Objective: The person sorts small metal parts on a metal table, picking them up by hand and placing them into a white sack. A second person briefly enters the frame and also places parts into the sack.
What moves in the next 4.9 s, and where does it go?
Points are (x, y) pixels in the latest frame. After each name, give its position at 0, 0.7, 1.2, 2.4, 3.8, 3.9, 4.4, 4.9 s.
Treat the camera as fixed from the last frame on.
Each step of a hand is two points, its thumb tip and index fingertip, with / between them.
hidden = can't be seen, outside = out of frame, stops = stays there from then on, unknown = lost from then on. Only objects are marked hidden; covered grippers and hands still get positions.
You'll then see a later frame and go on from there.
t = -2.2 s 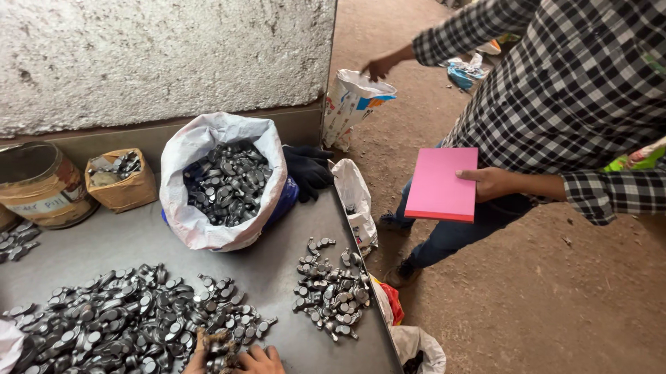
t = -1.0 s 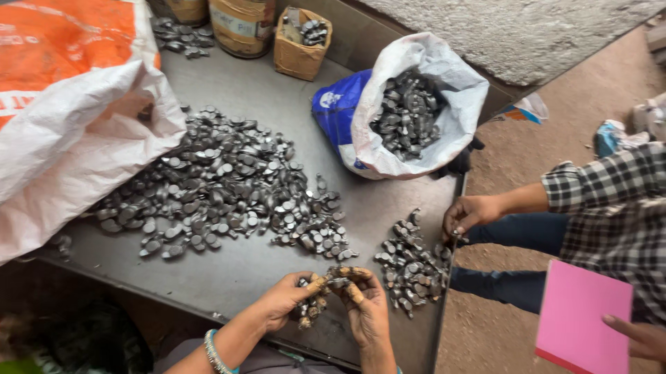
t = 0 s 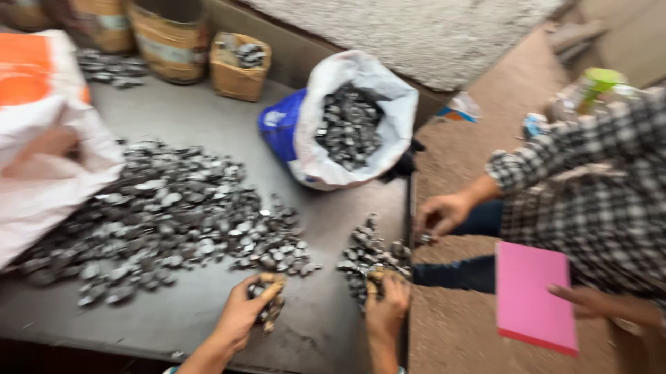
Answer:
handful of small metal parts: (266, 303) (257, 270) (268, 298) (303, 240) (270, 301) (272, 300) (251, 272) (256, 262)
few small metal parts: hidden (298, 291) (296, 297) (333, 283) (294, 283) (296, 284) (294, 255) (294, 281)
left hand: (287, 273)/(290, 268) (278, 261)/(272, 235) (297, 272)/(294, 262) (332, 234)/(324, 216) (283, 266)/(291, 273) (284, 265)/(293, 274) (285, 258)/(279, 249) (274, 256)/(274, 222)
right hand: (370, 281)/(382, 269) (292, 301)/(300, 276) (296, 302)/(294, 289) (319, 277)/(319, 268) (299, 275)/(291, 273) (299, 273)/(292, 273) (295, 267)/(294, 246) (286, 294)/(293, 271)

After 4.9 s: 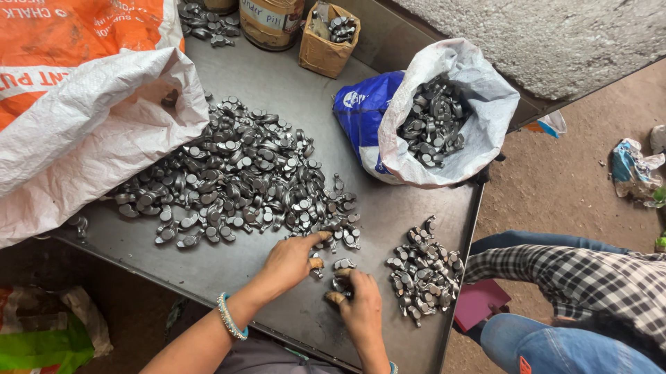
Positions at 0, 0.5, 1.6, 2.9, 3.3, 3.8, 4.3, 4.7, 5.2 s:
handful of small metal parts: (313, 262) (316, 262) (317, 271) hidden hidden hidden (305, 263) (312, 274) (314, 294)
few small metal parts: (342, 285) (362, 286) (358, 266) (428, 263) hidden hidden hidden hidden hidden
few small metal parts: hidden hidden hidden hidden (335, 249) (349, 280) (345, 279) stops
left hand: (332, 259)/(338, 223) (333, 272)/(336, 239) (335, 287)/(332, 254) (317, 252)/(325, 220) (306, 253)/(326, 226) (307, 258)/(323, 231) (335, 260)/(325, 251) (335, 274)/(335, 263) (338, 270)/(345, 276)
right hand: (331, 295)/(343, 273) (368, 275)/(360, 261) (354, 263)/(358, 253) (414, 255)/(431, 251) (329, 253)/(337, 245) (354, 285)/(362, 261) (352, 283)/(357, 261) (349, 282)/(355, 260) (352, 275)/(345, 264)

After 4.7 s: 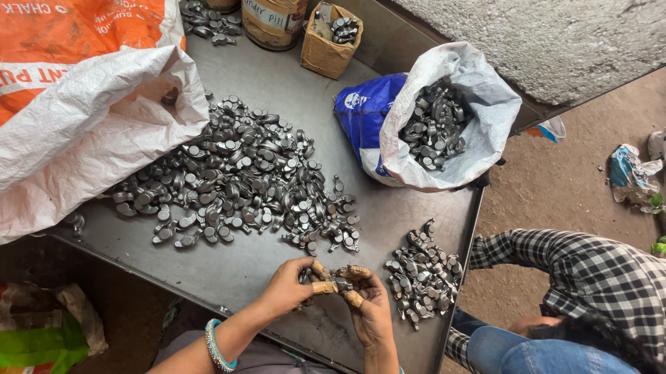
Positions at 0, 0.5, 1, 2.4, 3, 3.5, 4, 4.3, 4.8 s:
handful of small metal parts: (310, 280) (312, 301) (307, 297) (287, 252) (302, 290) (307, 308) (277, 279) (292, 284) (292, 280)
few small metal parts: (344, 284) (341, 287) (334, 291) (348, 284) (357, 291) (354, 280) (334, 280) (339, 281) (353, 285)
left hand: (333, 281)/(333, 270) (336, 278)/(343, 284) (330, 261)/(336, 279) (297, 252)/(300, 224) (333, 281)/(332, 273) (319, 264)/(339, 283) (300, 249)/(307, 248) (314, 260)/(321, 254) (313, 253)/(324, 253)
right hand: (347, 289)/(354, 266) (350, 282)/(343, 270) (344, 282)/(339, 280) (356, 291)/(362, 267) (370, 276)/(364, 270) (333, 276)/(335, 266) (323, 290)/(333, 274) (324, 286)/(340, 271) (361, 283)/(356, 263)

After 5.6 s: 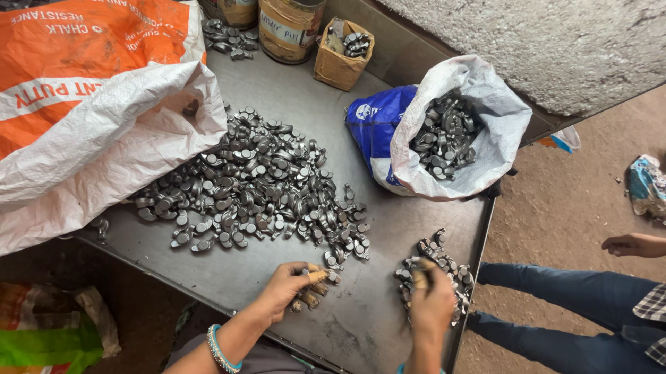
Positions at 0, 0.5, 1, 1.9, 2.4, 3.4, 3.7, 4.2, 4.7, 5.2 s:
handful of small metal parts: (308, 288) (302, 272) (315, 293) (300, 277) (318, 290) (281, 267) (297, 273) (298, 275) (309, 287) (293, 277)
few small metal parts: hidden (328, 268) (347, 277) (347, 288) (350, 285) (329, 283) (337, 280) (356, 292) (343, 256) (343, 287)
left hand: (333, 266)/(336, 269) (323, 243)/(325, 242) (342, 267)/(341, 273) (322, 247)/(324, 258) (351, 272)/(343, 269) (295, 226)/(307, 234) (314, 235)/(324, 245) (315, 239)/(325, 250) (318, 243)/(337, 252) (308, 242)/(327, 237)
right hand: (418, 273)/(424, 264) (333, 286)/(321, 270) (358, 279)/(359, 270) (330, 290)/(339, 266) (358, 280)/(353, 268) (320, 297)/(327, 270) (329, 282)/(336, 270) (363, 279)/(357, 274) (335, 265)/(345, 245) (343, 293)/(345, 279)

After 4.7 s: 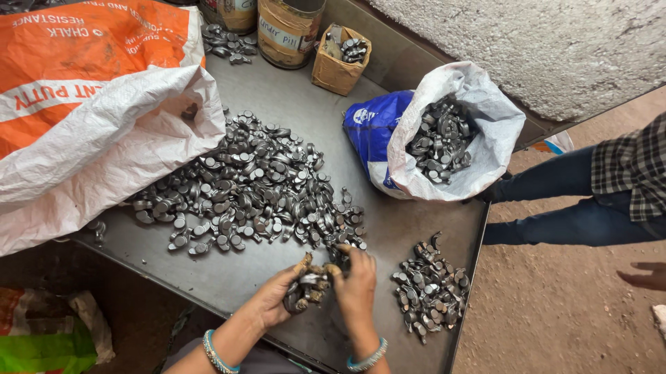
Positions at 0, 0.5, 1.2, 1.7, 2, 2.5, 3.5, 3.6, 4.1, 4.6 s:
handful of small metal parts: (306, 290) (291, 280) (319, 305) (362, 253) (481, 144) hidden hidden hidden hidden hidden
few small metal parts: (340, 260) (340, 290) (365, 294) (441, 271) hidden hidden hidden hidden hidden hidden
small curved metal part: hidden hidden hidden hidden hidden (373, 274) (352, 305) (380, 294) hidden hidden
left hand: (315, 246)/(334, 255) (306, 245)/(324, 240) (345, 279)/(348, 289) (380, 226)/(388, 230) (499, 73)/(506, 89) (418, 241)/(414, 225) (356, 298)/(354, 286) (351, 289)/(351, 271) (347, 276)/(383, 235) (354, 308)/(371, 260)
right hand: (332, 268)/(342, 248) (340, 295)/(342, 282) (366, 298)/(371, 279) (427, 266)/(445, 258) (343, 243)/(348, 222) (358, 275)/(368, 258) (348, 308)/(356, 291) (369, 293)/(374, 285) (368, 277)/(380, 260) (375, 294)/(377, 285)

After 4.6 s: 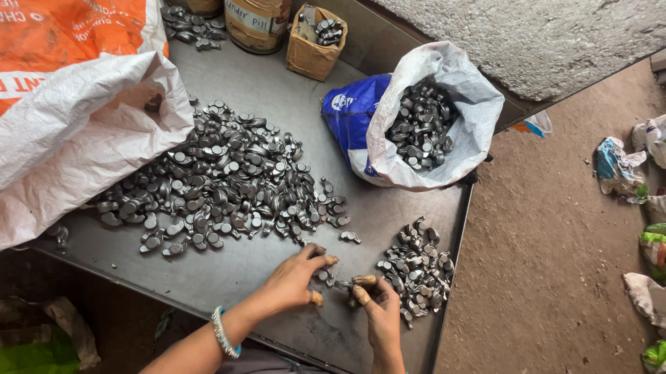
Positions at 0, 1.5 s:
small curved metal part: (346, 285) (338, 269)
left hand: (330, 302)/(345, 253) (320, 258)/(312, 231)
right hand: (353, 285)/(355, 276) (338, 273)/(345, 262)

